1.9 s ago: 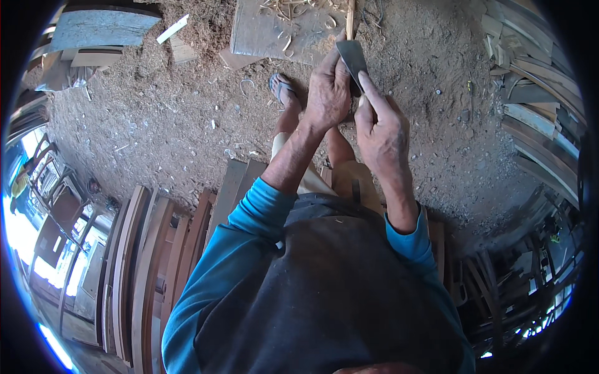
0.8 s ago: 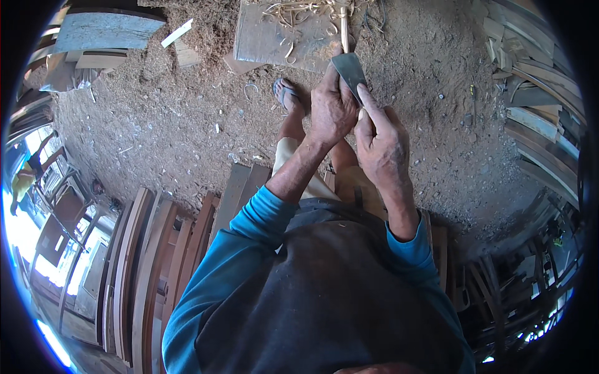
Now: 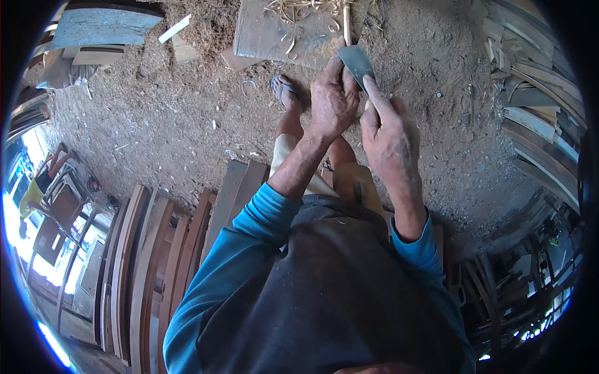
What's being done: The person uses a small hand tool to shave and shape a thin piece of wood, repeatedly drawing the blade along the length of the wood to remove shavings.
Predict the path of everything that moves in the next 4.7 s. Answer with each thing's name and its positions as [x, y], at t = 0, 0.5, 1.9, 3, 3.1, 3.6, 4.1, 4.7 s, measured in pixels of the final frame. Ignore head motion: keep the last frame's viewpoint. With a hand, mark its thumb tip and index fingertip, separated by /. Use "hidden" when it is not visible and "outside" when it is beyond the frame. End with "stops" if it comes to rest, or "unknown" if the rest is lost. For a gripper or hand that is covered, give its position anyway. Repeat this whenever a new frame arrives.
flat metal blade tool: [355, 61] [351, 16] [352, 52] [349, 53] [347, 52] [349, 60] [348, 32] [350, 21]
left hand: [355, 66]/[353, 51] [353, 64]/[339, 39] [344, 66]/[343, 50] [347, 69]/[345, 54] [352, 70]/[344, 51] [350, 68]/[344, 57] [355, 70]/[336, 41] [359, 75]/[338, 44]
right hand: [368, 102]/[369, 76] [364, 50]/[366, 33] [370, 93]/[369, 67] [359, 95]/[358, 74] [356, 91]/[357, 69] [359, 93]/[361, 70] [354, 67]/[357, 48] [357, 60]/[359, 42]

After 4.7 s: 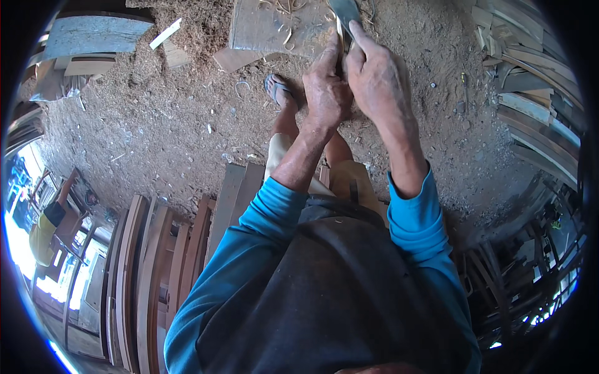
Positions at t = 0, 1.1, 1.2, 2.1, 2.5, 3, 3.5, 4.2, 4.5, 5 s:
flat metal blade tool: [344, 9] [346, 28] [347, 24] [345, 24] outside [344, 14] [346, 22] [344, 33] [338, 26] [353, 1]
thin wooden stick: [340, 27] [340, 11] [340, 7] [342, 7] [341, 20] [339, 26] [341, 26] [331, 17] [332, 9] [336, 18]
left hand: [357, 62]/[333, 34] [357, 66]/[335, 35] [357, 66]/[333, 34] [360, 66]/[335, 33] [350, 59]/[336, 33] [351, 58]/[333, 32] [349, 57]/[337, 32] [341, 53]/[335, 33] [346, 55]/[329, 33] [341, 58]/[329, 30]
right hand: [354, 47]/[355, 30] [356, 64]/[357, 44] [356, 62]/[357, 42] [358, 54]/[357, 35] [360, 36]/[359, 21] [356, 45]/[355, 29] [361, 58]/[359, 40] [358, 68]/[360, 45] [347, 62]/[347, 42] [362, 39]/[365, 22]

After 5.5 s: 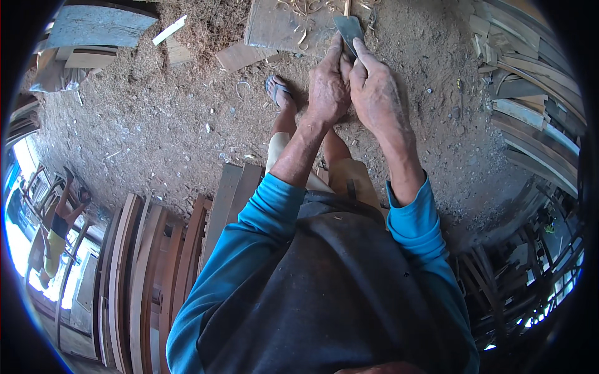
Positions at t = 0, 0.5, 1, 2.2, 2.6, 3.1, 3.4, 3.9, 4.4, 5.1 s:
flat metal blade tool: [349, 28] [349, 7] [350, 38] [351, 37] [351, 26] [362, 33] [350, 35] [358, 10] [353, 29] [355, 28]
thin wooden stick: [346, 12] [348, 24] [346, 19] [351, 17] [352, 11] [350, 27] [349, 19] [352, 26] [356, 13] [355, 11]
left hand: [356, 60]/[340, 35] [357, 61]/[340, 33] [352, 56]/[350, 42] [357, 61]/[346, 41] [361, 64]/[344, 36] stops
right hand: [355, 61]/[358, 45] [364, 36]/[364, 24] [361, 75]/[362, 53] [358, 70]/[360, 51] [352, 58]/[358, 39] [370, 64]/[373, 47] [358, 66]/[360, 48] [357, 33]/[361, 17] [354, 63]/[361, 45] [358, 58]/[362, 39]

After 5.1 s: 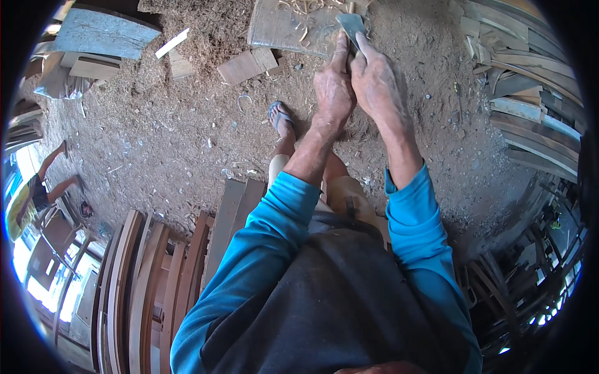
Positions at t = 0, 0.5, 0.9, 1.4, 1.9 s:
flat metal blade tool: [352, 25] [356, 24] [347, 21] [348, 6] [353, 13]
thin wooden stick: [351, 10] [345, 22] [346, 8] [346, 24] [349, 29]
left hand: [357, 62]/[339, 34] [350, 45]/[344, 32] [350, 46]/[339, 33] [354, 47]/[342, 30] [361, 53]/[341, 32]
right hand: [358, 53]/[360, 36] [370, 56]/[369, 41] [355, 48]/[357, 38] [360, 30]/[361, 21] [360, 40]/[362, 26]

